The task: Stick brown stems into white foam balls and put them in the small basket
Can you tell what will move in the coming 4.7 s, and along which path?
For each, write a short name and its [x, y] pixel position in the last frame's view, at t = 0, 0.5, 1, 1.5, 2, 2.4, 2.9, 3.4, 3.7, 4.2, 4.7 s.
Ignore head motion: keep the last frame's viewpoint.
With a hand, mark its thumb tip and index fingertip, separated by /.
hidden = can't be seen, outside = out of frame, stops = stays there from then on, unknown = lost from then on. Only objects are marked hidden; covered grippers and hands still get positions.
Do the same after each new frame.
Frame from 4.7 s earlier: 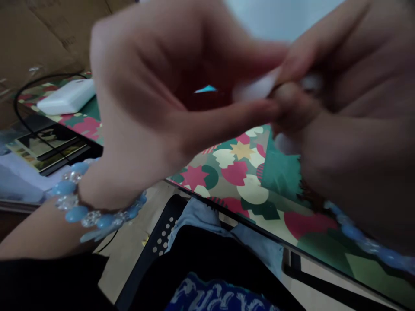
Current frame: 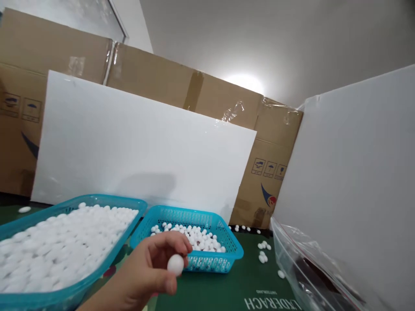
white foam ball: [175, 265] [214, 261] [206, 244] [206, 252] [211, 252] [215, 250] [215, 249] [212, 253] [215, 257] [213, 251] [216, 253]
handful of white foam balls: hidden [232, 259] [209, 260] [201, 274] [207, 266] [212, 260] [212, 265] [209, 271] [211, 273] [212, 268] [215, 266]
left hand: [180, 286]/[180, 259] [228, 288]/[215, 261] [203, 245]/[209, 242] [204, 255]/[210, 248] [209, 263]/[215, 258] [211, 257]/[214, 253] [209, 253]/[214, 244] [212, 251]/[218, 256] [211, 256]/[217, 262] [215, 247]/[216, 250] [215, 254]/[221, 249]

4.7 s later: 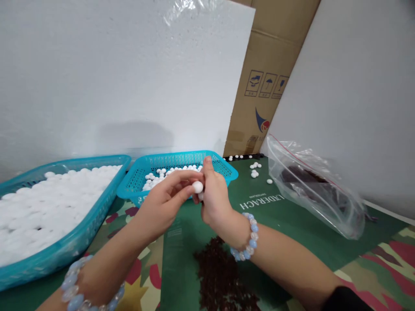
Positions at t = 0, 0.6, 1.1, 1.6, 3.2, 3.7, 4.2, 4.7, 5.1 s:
white foam ball: [198, 187] [176, 171] [236, 130] hidden hidden hidden hidden hidden hidden
handful of white foam balls: [201, 197] [195, 188] outside hidden hidden hidden hidden [113, 191] [147, 221]
white foam ball: hidden hidden hidden hidden hidden hidden hidden [86, 173] [132, 188]
brown star-shaped stem: hidden [183, 169] hidden hidden hidden hidden hidden outside [117, 190]
left hand: [198, 187]/[204, 181] [175, 165]/[181, 163] [233, 131]/[229, 128] [235, 137]/[235, 138] [148, 157]/[149, 162] unknown
right hand: [204, 158]/[201, 185] [183, 169]/[185, 176] unknown

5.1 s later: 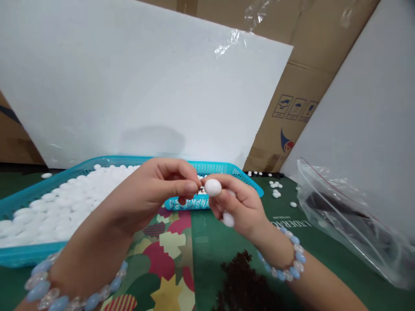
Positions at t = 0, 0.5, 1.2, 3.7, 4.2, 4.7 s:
handful of white foam balls: [228, 216] [237, 214] [234, 207] [279, 207] [245, 224] [251, 183]
white foam ball: [213, 187] [225, 186] [225, 180] [267, 164] [240, 192] [260, 148]
brown star-shaped stem: [202, 187] [215, 189] [219, 182] [262, 160] [234, 191] [256, 143]
left hand: [199, 186]/[197, 192] [211, 187]/[211, 195] [218, 181]/[219, 189] unknown
right hand: [216, 192]/[203, 189] [226, 188]/[214, 184] [228, 183]/[218, 183] [269, 161]/[255, 167] [241, 195]/[236, 200] [259, 150]/[251, 151]

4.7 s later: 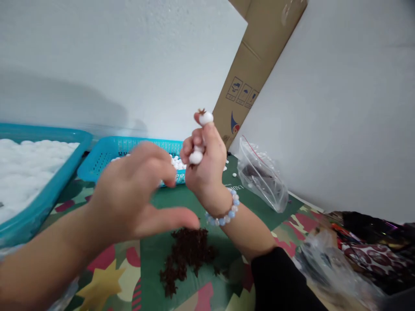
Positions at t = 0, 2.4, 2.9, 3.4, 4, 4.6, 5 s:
handful of white foam balls: [196, 156] [167, 206] [178, 193] [170, 196] [183, 184] stops
white foam ball: [206, 118] [172, 164] [177, 159] [165, 163] [176, 159] [176, 155] [170, 156]
brown star-shaped stem: [202, 112] [163, 162] [169, 158] [156, 161] [169, 158] [177, 148] hidden
left hand: [198, 217]/[167, 182] [126, 140]/[112, 160] [148, 182]/[141, 182] [162, 170]/[155, 161] [165, 157]/[168, 160] [173, 159]/[175, 145] [166, 158]/[169, 158]
right hand: [205, 121]/[197, 122] [175, 167]/[164, 174] [178, 162]/[173, 177] [167, 164]/[155, 172] [173, 162]/[168, 167] [175, 160]/[166, 164] [171, 151]/[157, 147]

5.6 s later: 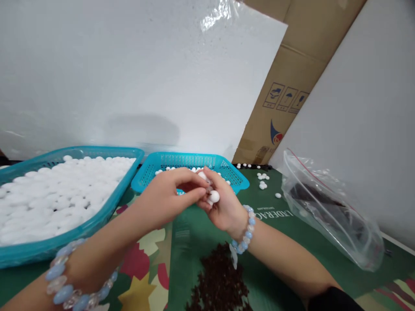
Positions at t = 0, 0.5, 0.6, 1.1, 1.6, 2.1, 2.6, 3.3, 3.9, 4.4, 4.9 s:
handful of white foam balls: [213, 197] [219, 195] [218, 197] [216, 201] [215, 202] [224, 204] [215, 219] [210, 208] [209, 209] [256, 194] [258, 198]
white foam ball: [202, 176] [211, 177] [210, 179] [206, 185] [197, 188] [205, 176] [214, 191] [219, 186] [218, 190] [265, 166] [245, 171]
white foam ball: hidden hidden hidden hidden hidden [175, 172] [199, 186] [199, 179] [199, 184] [248, 157] [236, 170]
left hand: [205, 187]/[211, 192] [26, 184]/[20, 184] [17, 207]/[17, 200] [28, 230]/[30, 230] [35, 157]/[45, 168] [183, 178]/[184, 174] [199, 188]/[167, 183] [190, 182]/[163, 193] [198, 185]/[169, 197] [118, 180]/[110, 171] [95, 208]/[91, 209]
right hand: [201, 165]/[202, 178] [209, 169]/[215, 179] [205, 173]/[214, 181] [200, 179]/[209, 184] [195, 179]/[193, 184] [208, 178]/[204, 166] [196, 197]/[203, 168] [195, 185]/[196, 167] [197, 188]/[197, 178] [242, 166]/[239, 146] [228, 173]/[224, 171]

